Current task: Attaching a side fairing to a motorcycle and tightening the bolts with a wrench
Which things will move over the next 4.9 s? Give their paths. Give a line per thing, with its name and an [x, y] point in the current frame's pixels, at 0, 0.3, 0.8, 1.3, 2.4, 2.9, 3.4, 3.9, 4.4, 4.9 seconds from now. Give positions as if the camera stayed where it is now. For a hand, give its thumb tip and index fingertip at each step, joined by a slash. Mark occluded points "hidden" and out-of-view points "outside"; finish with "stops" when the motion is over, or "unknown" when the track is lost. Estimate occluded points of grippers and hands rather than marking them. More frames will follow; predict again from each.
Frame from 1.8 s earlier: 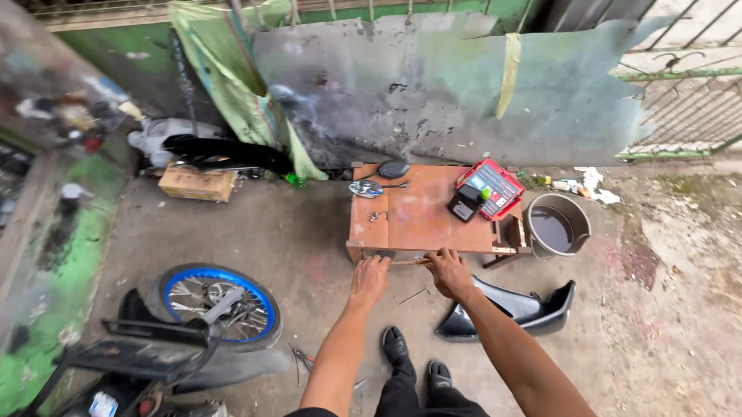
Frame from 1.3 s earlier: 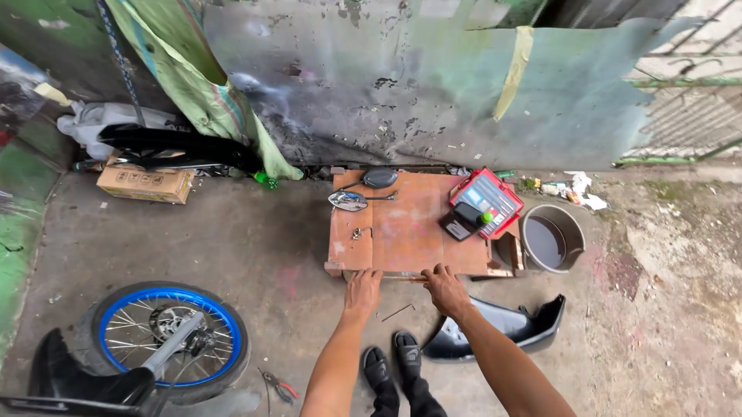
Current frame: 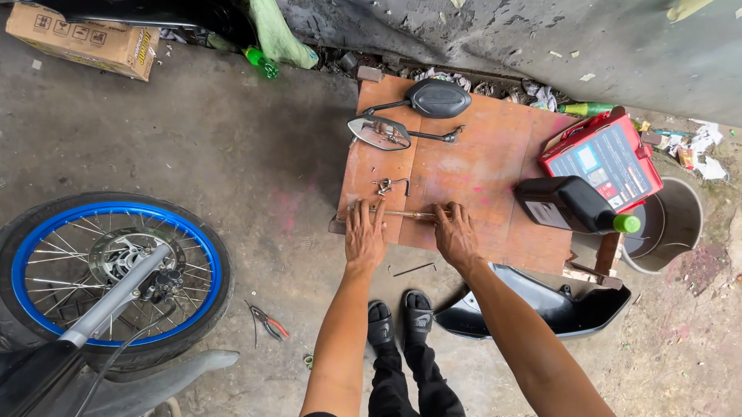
black motorcycle side fairing: [539, 308] [539, 308] [539, 308] [539, 308] [539, 308] [539, 308] [539, 308] [539, 308] [539, 308] [551, 318]
left hand: [384, 225]/[382, 201] [384, 232]/[381, 202] [381, 240]/[379, 209] [377, 242]/[362, 217] [384, 257]/[365, 223] [426, 329]/[417, 294] [473, 381]/[461, 348] [523, 408]/[510, 381] [524, 358]/[509, 339] [509, 315]/[497, 297]
right hand: [436, 226]/[435, 207] [436, 226]/[438, 201] [437, 227]/[446, 198] [442, 220]/[453, 193] [463, 241]/[476, 218] [509, 324]/[528, 302] [548, 376]/[562, 353] [590, 410]/[601, 388] [593, 365]/[604, 351] [601, 325]/[627, 320]

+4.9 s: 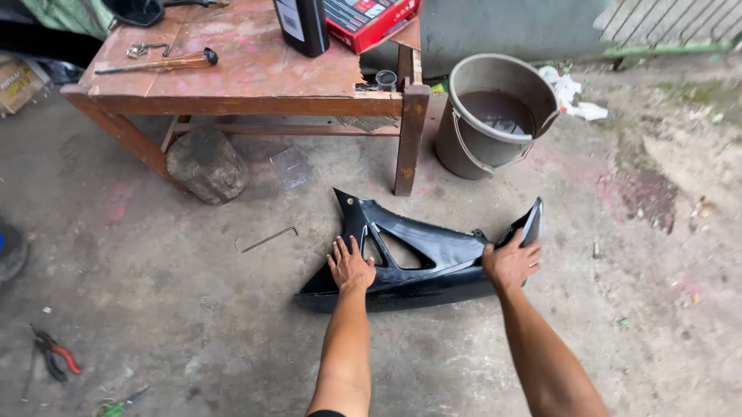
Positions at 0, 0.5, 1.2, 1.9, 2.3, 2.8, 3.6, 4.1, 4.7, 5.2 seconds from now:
black motorcycle side fairing: [435, 261] [441, 252] [396, 247] [266, 329] [75, 392] outside outside outside outside outside
left hand: [371, 259]/[351, 238] [373, 251]/[353, 228] [310, 266]/[273, 241] outside outside outside outside outside outside outside
right hand: [490, 246]/[520, 230] [512, 219]/[549, 228] [486, 227]/[516, 213] [338, 273]/[366, 234] [155, 307]/[161, 252] outside outside outside outside outside

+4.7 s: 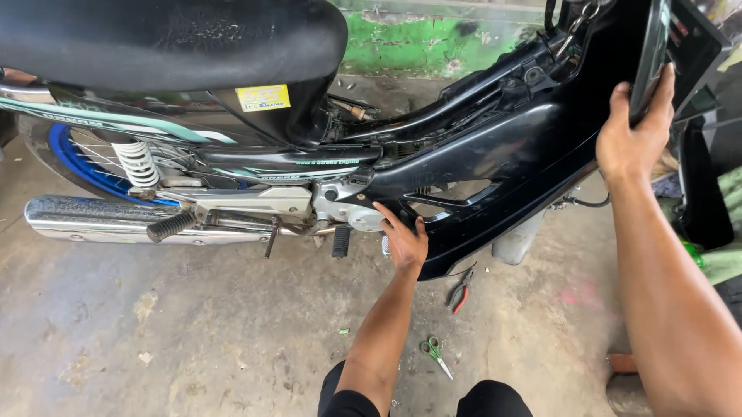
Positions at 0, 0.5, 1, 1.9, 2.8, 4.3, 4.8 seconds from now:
black motorcycle side fairing: [522, 151] [524, 157] [519, 164] [515, 169] [507, 165] [512, 163] [503, 163]
left hand: [417, 221]/[374, 205] [431, 224]/[382, 210] [431, 218]/[383, 203] [417, 221]/[375, 219] [418, 219]/[378, 205] [424, 208]/[381, 204] [416, 206]/[373, 201]
right hand: [621, 90]/[671, 67] [581, 131]/[645, 93] [595, 137]/[658, 105] [599, 141]/[649, 110] [584, 135]/[641, 107] [571, 158]/[647, 129] [569, 169]/[642, 133]

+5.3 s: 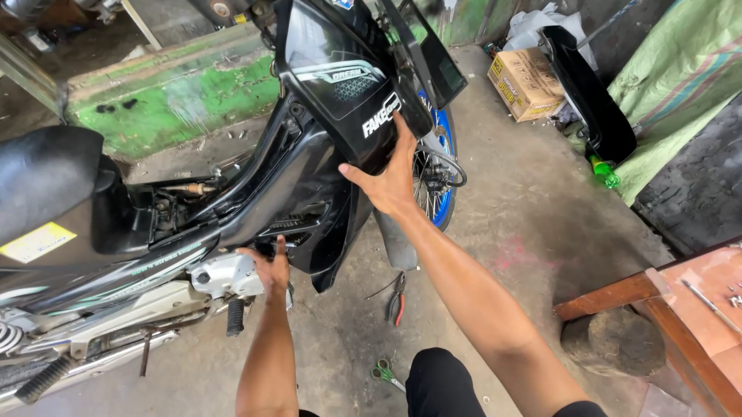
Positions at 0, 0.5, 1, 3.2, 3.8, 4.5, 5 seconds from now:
black motorcycle side fairing: [319, 180] [326, 181] [308, 175] [328, 160] [318, 171] [340, 167] [330, 181]
left hand: [282, 237]/[238, 248] [281, 238]/[233, 251] [276, 239]/[230, 251] [256, 240]/[235, 235] [248, 235]/[218, 211] stops
right hand: [338, 168]/[394, 109] [331, 27]/outside [276, 20]/outside outside/[350, 0] outside [305, 114]/[289, 105] [318, 187]/[293, 151]

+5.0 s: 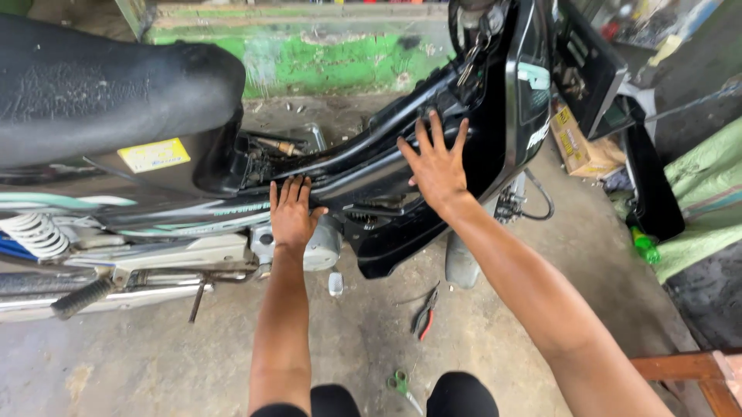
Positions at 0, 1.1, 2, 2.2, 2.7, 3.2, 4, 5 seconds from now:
black motorcycle side fairing: [423, 180] [450, 181] [441, 172] [439, 174] [439, 170] stops
left hand: [327, 210]/[308, 179] [412, 171]/[389, 115] [416, 170]/[406, 111] [413, 171]/[447, 125] [438, 176]/[468, 139] [481, 184]/[485, 154] [639, 355]/[674, 319] outside
right hand: [413, 182]/[402, 142] [426, 172]/[421, 136] [488, 191]/[502, 164] [484, 191]/[499, 161] [479, 203]/[516, 161] [491, 209]/[526, 160] [699, 386]/outside outside

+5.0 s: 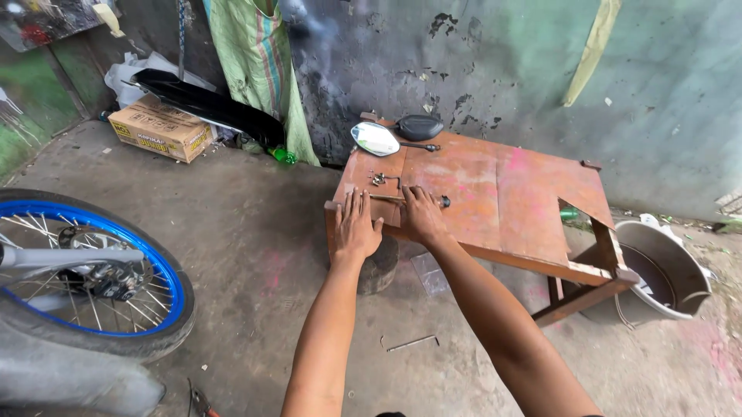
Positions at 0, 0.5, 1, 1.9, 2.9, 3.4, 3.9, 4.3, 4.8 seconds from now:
small black hex key: [397, 180] [395, 175] [389, 169] [339, 206] outside outside outside outside outside
small silver bolt: hidden hidden [379, 173] [335, 209] outside outside outside outside outside
left hand: [381, 220]/[364, 192] [376, 201]/[364, 184] [376, 200]/[366, 179] [330, 201]/[324, 188] outside outside outside outside outside
right hand: [401, 209]/[404, 190] [399, 187]/[395, 181] [389, 175]/[377, 164] [335, 204]/[327, 197] outside outside outside outside outside

